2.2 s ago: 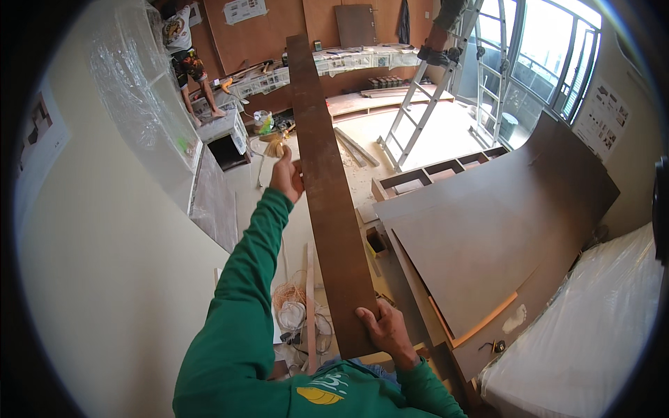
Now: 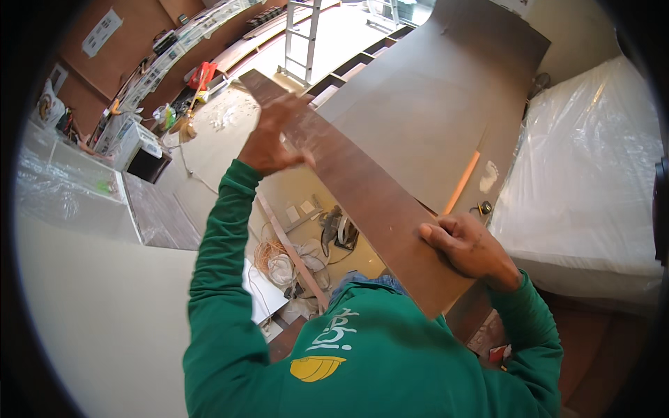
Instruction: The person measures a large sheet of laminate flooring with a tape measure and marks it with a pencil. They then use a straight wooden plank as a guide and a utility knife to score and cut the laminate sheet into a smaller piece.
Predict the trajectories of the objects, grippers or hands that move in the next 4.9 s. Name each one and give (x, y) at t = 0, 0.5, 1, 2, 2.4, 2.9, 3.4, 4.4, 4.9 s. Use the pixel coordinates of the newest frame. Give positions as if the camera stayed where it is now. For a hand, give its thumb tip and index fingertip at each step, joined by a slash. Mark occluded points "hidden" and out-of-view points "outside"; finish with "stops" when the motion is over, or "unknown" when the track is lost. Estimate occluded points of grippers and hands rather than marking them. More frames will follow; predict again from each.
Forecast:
long brown wooden plank: (340, 167) (378, 207) (392, 194) (503, 90) (527, 97) (515, 114) (455, 114) (440, 150) (439, 166)
left hand: (316, 160)/(307, 111) (360, 229)/(396, 194) (381, 215)/(410, 177) (445, 27)/(419, 7) outside (473, 43)/(460, 48) (435, 114)/(431, 123) (440, 140)/(423, 139) (448, 162)/(429, 150)
right hand: (420, 230)/(443, 249) (452, 263)/(471, 271) (482, 244)/(499, 246) (385, 237)/(407, 216) (437, 197)/(435, 201) (446, 180)/(444, 193) (421, 179)/(421, 189) (399, 218)/(394, 236) (398, 226)/(393, 241)

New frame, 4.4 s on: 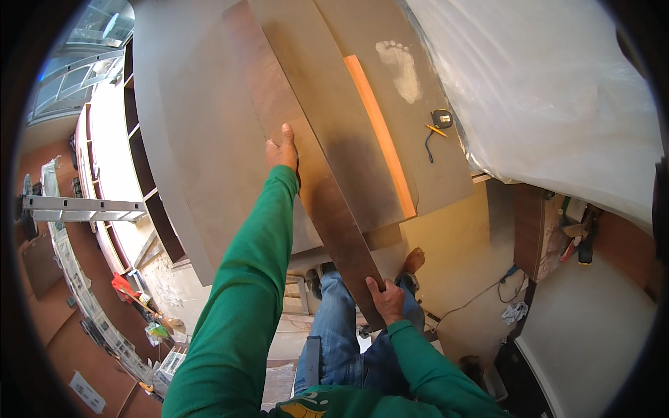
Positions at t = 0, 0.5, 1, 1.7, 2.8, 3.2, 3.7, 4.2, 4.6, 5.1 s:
long brown wooden plank: (305, 157) (329, 160) (322, 170) (332, 165) (335, 203) (335, 203) (325, 178) (327, 168) (317, 170) (316, 179)
utility knife: hidden hidden hidden hidden (534, 217) (436, 266) (405, 285) (396, 290) (393, 300) (386, 295)
left hand: (287, 126)/(273, 142) (331, 132)/(294, 141) (327, 147)/(282, 149) (321, 149)/(278, 148) (324, 308)/(327, 308) (321, 208)/(298, 203) (336, 142)/(285, 141) (331, 141)/(287, 138) (321, 144)/(288, 139) (306, 142)/(285, 137)
right hand: (367, 280)/(382, 289) (373, 269)/(385, 275) (367, 276)/(378, 277) (413, 247)/(414, 244) (541, 200)/(538, 205) (432, 271)/(430, 277) (396, 286)/(402, 287) (386, 290)/(397, 289) (379, 302)/(395, 303) (371, 302)/(385, 302)

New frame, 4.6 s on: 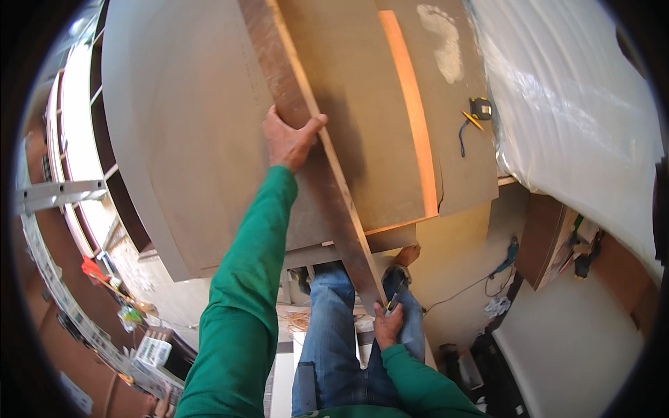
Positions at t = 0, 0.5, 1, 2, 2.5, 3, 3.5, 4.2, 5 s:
long brown wooden plank: (314, 152) (316, 166) (340, 170) (344, 191) (346, 190) (347, 210) (342, 173) (325, 149) (336, 179)
utility knife: (393, 304) (385, 300) (387, 292) (398, 285) (403, 286) (425, 280) (452, 248) (466, 151) (466, 151)
left hand: (323, 117)/(275, 108) (302, 114)/(271, 105) (305, 105)/(259, 102) (333, 106)/(266, 92) (334, 100)/(259, 92) (358, 265)/(313, 270) (398, 283)/(351, 292) (398, 284)/(361, 292) (394, 282)/(361, 288)
right hand: (375, 305)/(392, 305) (366, 305)/(381, 304) (370, 299)/(381, 298) (385, 286)/(393, 289) (388, 285)/(395, 288) (415, 279)/(418, 277) (441, 248)/(446, 243) (403, 173)/(417, 151) (348, 258)/(380, 222)

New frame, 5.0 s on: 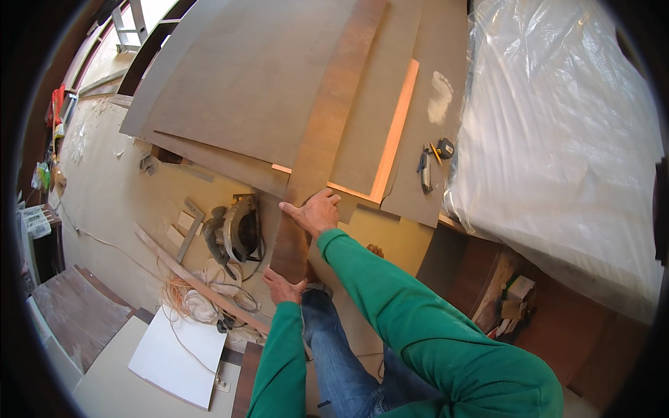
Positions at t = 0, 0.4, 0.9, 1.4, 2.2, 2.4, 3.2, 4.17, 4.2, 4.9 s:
long brown wooden plank: (326, 123) (325, 129) (319, 126) (315, 126) (314, 133) (314, 133) (312, 141) (316, 138) (315, 136) (321, 127)
left hand: (303, 280)/(268, 266) (297, 280)/(262, 263) (292, 282)/(257, 266) (290, 282)/(256, 268) (294, 284)/(255, 263) (294, 279)/(252, 255) (295, 281)/(257, 266) (295, 281)/(257, 267) (296, 281)/(256, 267) (258, 159)/(248, 144)
right hand: (284, 206)/(328, 196) (283, 204)/(326, 195) (279, 204)/(325, 194) (278, 204)/(325, 194) (291, 209)/(330, 199) (327, 219)/(342, 205) (331, 184)/(336, 176) (331, 182)/(338, 178) (332, 180)/(338, 177) (326, 182)/(337, 179)

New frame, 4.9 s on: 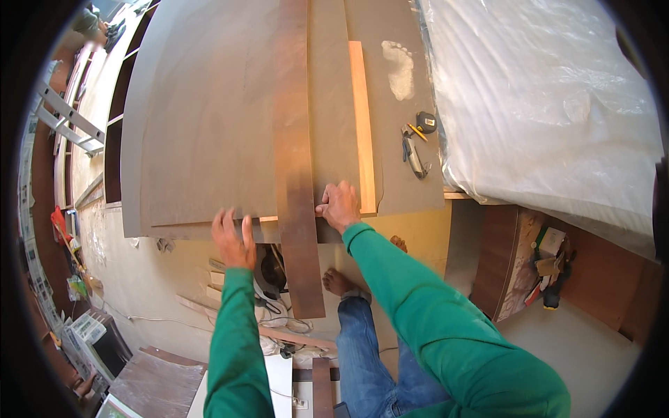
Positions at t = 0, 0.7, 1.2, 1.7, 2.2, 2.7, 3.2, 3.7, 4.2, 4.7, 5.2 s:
long brown wooden plank: (294, 157) (296, 133) (295, 123) (296, 122) (298, 122) (296, 122) (291, 126) (292, 125) stops
utility knife: (414, 158) (414, 158) (414, 158) (414, 158) (414, 158) (414, 158) (411, 150) (425, 149) (368, 167) (359, 153) (342, 115)
left hand: (246, 220)/(231, 210) (292, 125)/(276, 110) stops
right hand: (321, 207)/(329, 201) (327, 216)/(332, 208) (328, 219)/(332, 211) (327, 217)/(333, 209) (328, 214)/(334, 207) (325, 214)/(332, 208) (409, 155)/(421, 148) (420, 151)/(417, 157) (370, 150)/(358, 161) (363, 148)/(353, 160) (341, 116)/(335, 127)

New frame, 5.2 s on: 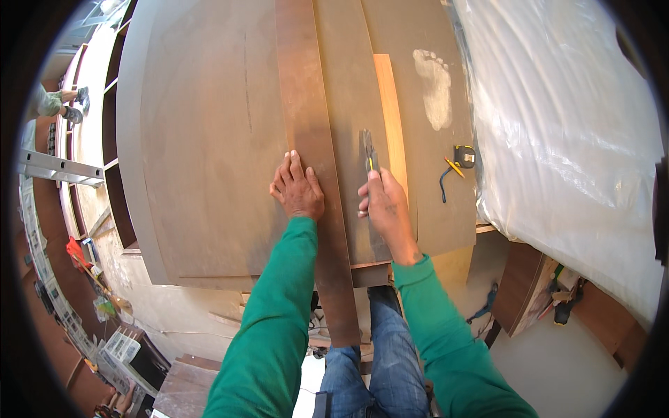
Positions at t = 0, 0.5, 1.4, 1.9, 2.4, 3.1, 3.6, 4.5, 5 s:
utility knife: (371, 167) (361, 115) (374, 216) (368, 162) (342, 92) (326, 71) (334, 104) (352, 267) (355, 282)
right hand: (371, 172)/(364, 181) (366, 103)/(357, 126) (373, 216)/(369, 229) (363, 169)/(363, 173) (337, 93)/(345, 104) (315, 80)/(323, 97) (326, 129)/(328, 136) (349, 274)/(358, 279) (352, 292)/(360, 296)

